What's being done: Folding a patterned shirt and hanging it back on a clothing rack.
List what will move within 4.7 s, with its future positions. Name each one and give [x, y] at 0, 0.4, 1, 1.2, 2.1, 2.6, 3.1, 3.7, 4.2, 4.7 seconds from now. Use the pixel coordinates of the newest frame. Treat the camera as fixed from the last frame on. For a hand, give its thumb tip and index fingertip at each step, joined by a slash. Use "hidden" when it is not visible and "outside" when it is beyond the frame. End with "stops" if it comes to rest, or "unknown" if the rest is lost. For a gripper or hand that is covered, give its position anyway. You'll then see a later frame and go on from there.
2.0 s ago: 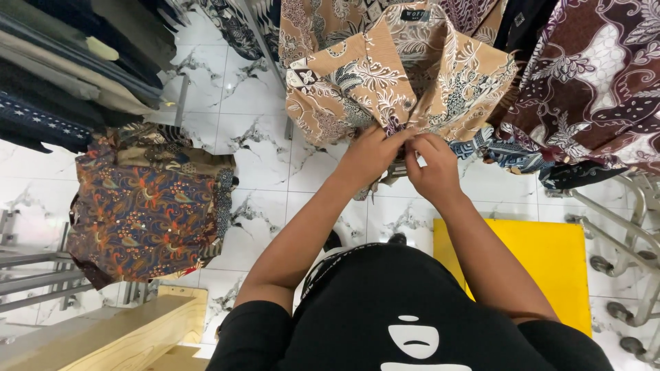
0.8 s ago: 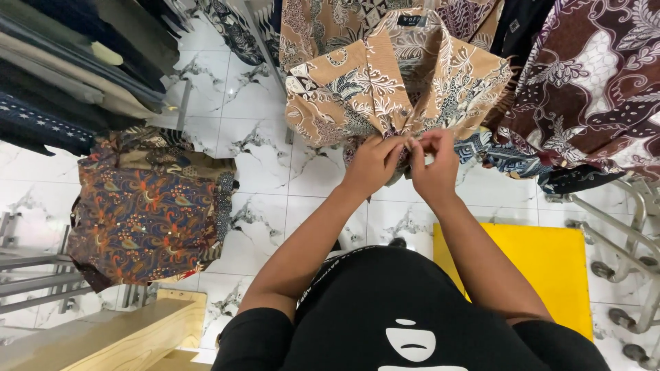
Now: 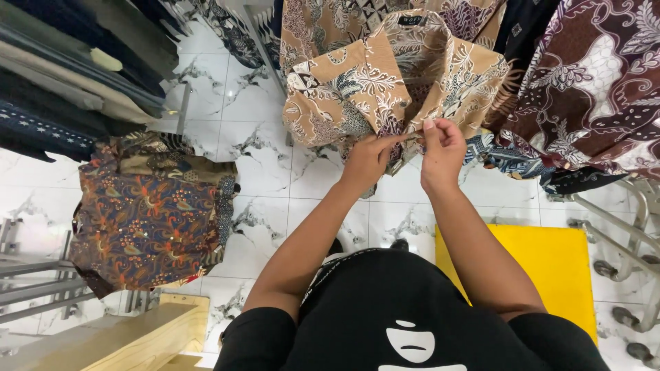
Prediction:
tan patterned batik shirt: [397, 95] [387, 92] [408, 92] [415, 90] [418, 75] [417, 72] [413, 65] [415, 71] stops
left hand: [388, 143]/[403, 135] [380, 145]/[377, 134] [393, 89]/[398, 87] [414, 92]/[410, 91] [432, 99]/[431, 100] [430, 95]/[430, 97] [429, 97]/[435, 73] [433, 106]/[433, 94] [433, 103]/[434, 92] [426, 99]/[426, 92]
right hand: [428, 123]/[429, 122] [436, 125]/[438, 123] [449, 121]/[450, 123] [451, 117]/[452, 120] [438, 110]/[442, 108] [433, 106]/[439, 105] [429, 98]/[436, 98] [447, 98]/[449, 95] [441, 100]/[444, 99] [436, 98]/[437, 94]

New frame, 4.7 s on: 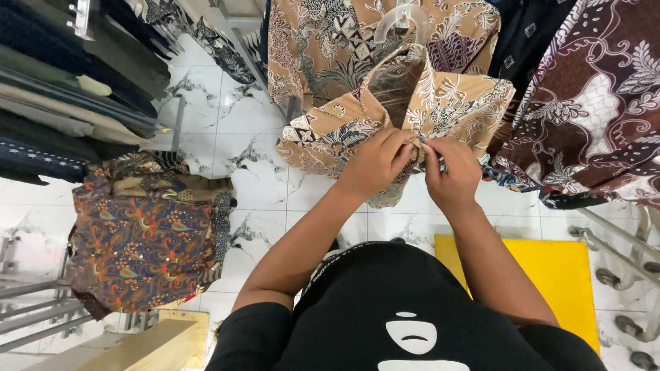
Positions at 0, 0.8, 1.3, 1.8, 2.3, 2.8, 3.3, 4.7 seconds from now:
tan patterned batik shirt: [400, 115] [389, 118] [377, 130] [384, 133] [386, 137] [383, 142] [383, 126] [371, 168]
left hand: [412, 145]/[413, 137] [399, 147]/[406, 137] [351, 88]/[347, 66] [341, 95]/[322, 110] [289, 133]/[266, 138] [266, 172]/[240, 172] [300, 236]/[285, 229] [306, 190]/[305, 207]
right hand: [423, 144]/[424, 139] [408, 149]/[401, 160] [424, 100]/[435, 80] [431, 99]/[465, 106] [484, 123]/[502, 133] [519, 162]/[525, 182] [422, 225]/[420, 238] [366, 232]/[358, 236]

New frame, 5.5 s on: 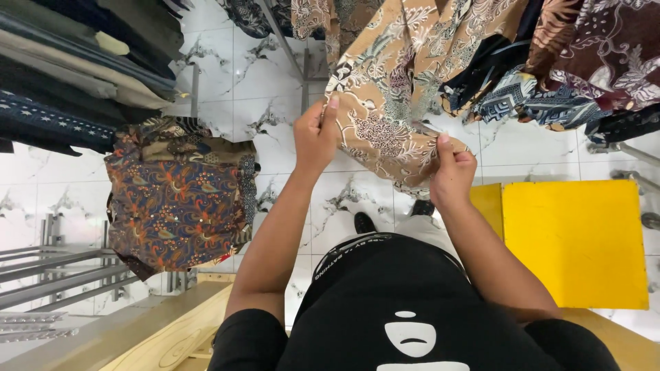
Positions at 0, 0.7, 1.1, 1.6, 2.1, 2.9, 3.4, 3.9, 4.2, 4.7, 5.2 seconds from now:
tan patterned batik shirt: [407, 82] [403, 77] [394, 76] [386, 78] [388, 79] [390, 75] [390, 80] [385, 80] [379, 82] [378, 76] [388, 60]
left hand: [340, 103]/[342, 128] [348, 150]/[347, 173] [336, 139]/[336, 165] [323, 136]/[326, 160] [326, 136]/[329, 162] [333, 159]/[338, 180] [334, 155]/[339, 176] [327, 169]/[336, 180] [320, 150]/[331, 163] [317, 144]/[324, 161] [293, 146]/[294, 147]
right hand: [439, 136]/[434, 145] [412, 156]/[401, 166] [429, 139]/[414, 157] [425, 140]/[415, 163] [435, 136]/[420, 156] [424, 145]/[414, 165] [425, 144]/[416, 160] [422, 151]/[409, 158] [416, 141]/[426, 132] [403, 139]/[408, 133] [407, 123]/[408, 120]

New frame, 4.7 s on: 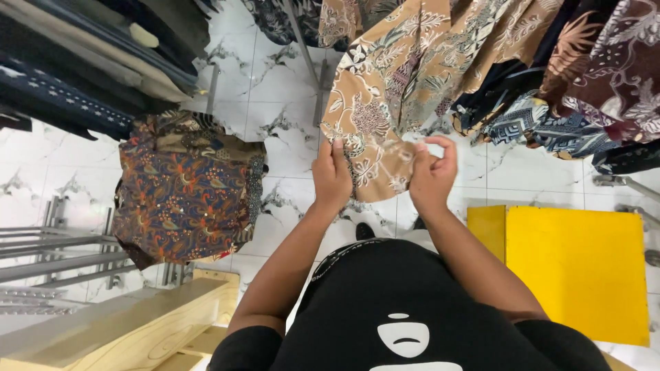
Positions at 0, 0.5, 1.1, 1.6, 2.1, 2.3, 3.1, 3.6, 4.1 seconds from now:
tan patterned batik shirt: [402, 82] [411, 70] [432, 39] [444, 45] [461, 73] [465, 79] [486, 95] [493, 88] [488, 89]
left hand: [337, 142]/[341, 159] [312, 143]/[312, 145] [385, 146]/[382, 130] [453, 144]/[457, 129] [486, 152]/[492, 149] [463, 158]/[468, 157] [455, 162]/[453, 177] [457, 154]/[455, 175] [456, 156]/[452, 177]
right hand: [420, 144]/[425, 139] [423, 132]/[425, 129] outside [523, 83]/[532, 85] [535, 130]/[528, 123] [541, 133]/[533, 126] [554, 123]/[556, 133] [593, 92]/[585, 105] [581, 96]/[579, 106]

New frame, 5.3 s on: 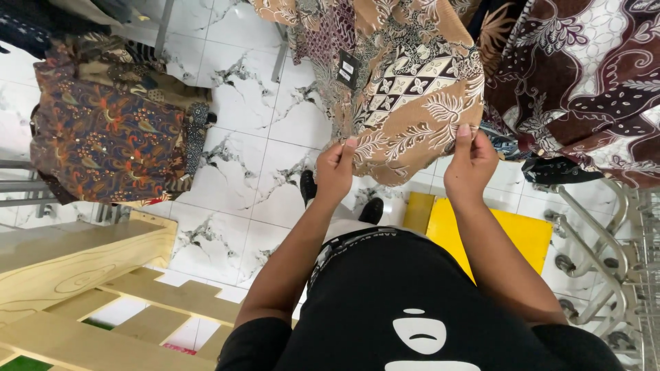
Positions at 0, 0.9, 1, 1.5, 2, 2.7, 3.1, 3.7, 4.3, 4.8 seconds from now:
tan patterned batik shirt: [392, 82] [391, 83] [396, 85] [399, 86] [395, 78] [406, 80] [396, 82] [400, 77] [404, 84] [415, 101]
left hand: [352, 142]/[350, 167] [356, 147]/[360, 165] [358, 144]/[361, 164] [364, 143]/[366, 163] [365, 146]/[369, 152] [375, 149]/[382, 160] [382, 157]/[389, 166] [397, 167]/[406, 177] [361, 157]/[376, 166] [322, 121]/[340, 129]
right hand: [464, 127]/[452, 147] [435, 156]/[429, 174] [453, 150]/[442, 167] [464, 142]/[451, 158] [436, 158]/[431, 170] [478, 142]/[487, 141] [472, 140]/[482, 138] [444, 146]/[433, 147] [406, 180]/[401, 181] [460, 216]/[433, 195]

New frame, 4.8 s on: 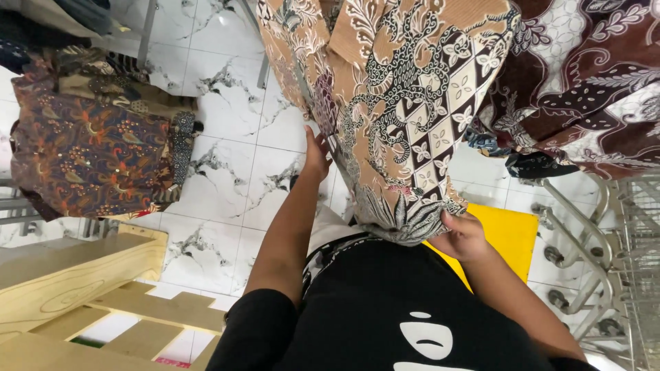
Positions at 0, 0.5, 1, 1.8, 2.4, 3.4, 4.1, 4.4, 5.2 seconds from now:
tan patterned batik shirt: [392, 103] [373, 104] [329, 109] [318, 125] [317, 127] [326, 123] [305, 123] [302, 123] [309, 126]
left hand: [303, 126]/[323, 133] [253, 138]/[258, 136] [182, 136]/[191, 138] [157, 126]/[168, 152] [151, 117]/[167, 142] [201, 151]/[211, 167] [154, 125]/[163, 154] [142, 119]/[152, 148] [149, 118]/[153, 149]
right hand: [439, 214]/[412, 194] [470, 177]/[451, 177] [462, 180]/[454, 203] [472, 183]/[457, 203] [485, 171]/[473, 192] [428, 194]/[418, 201] [461, 179]/[448, 198] [468, 175]/[454, 199] [479, 176]/[465, 196]

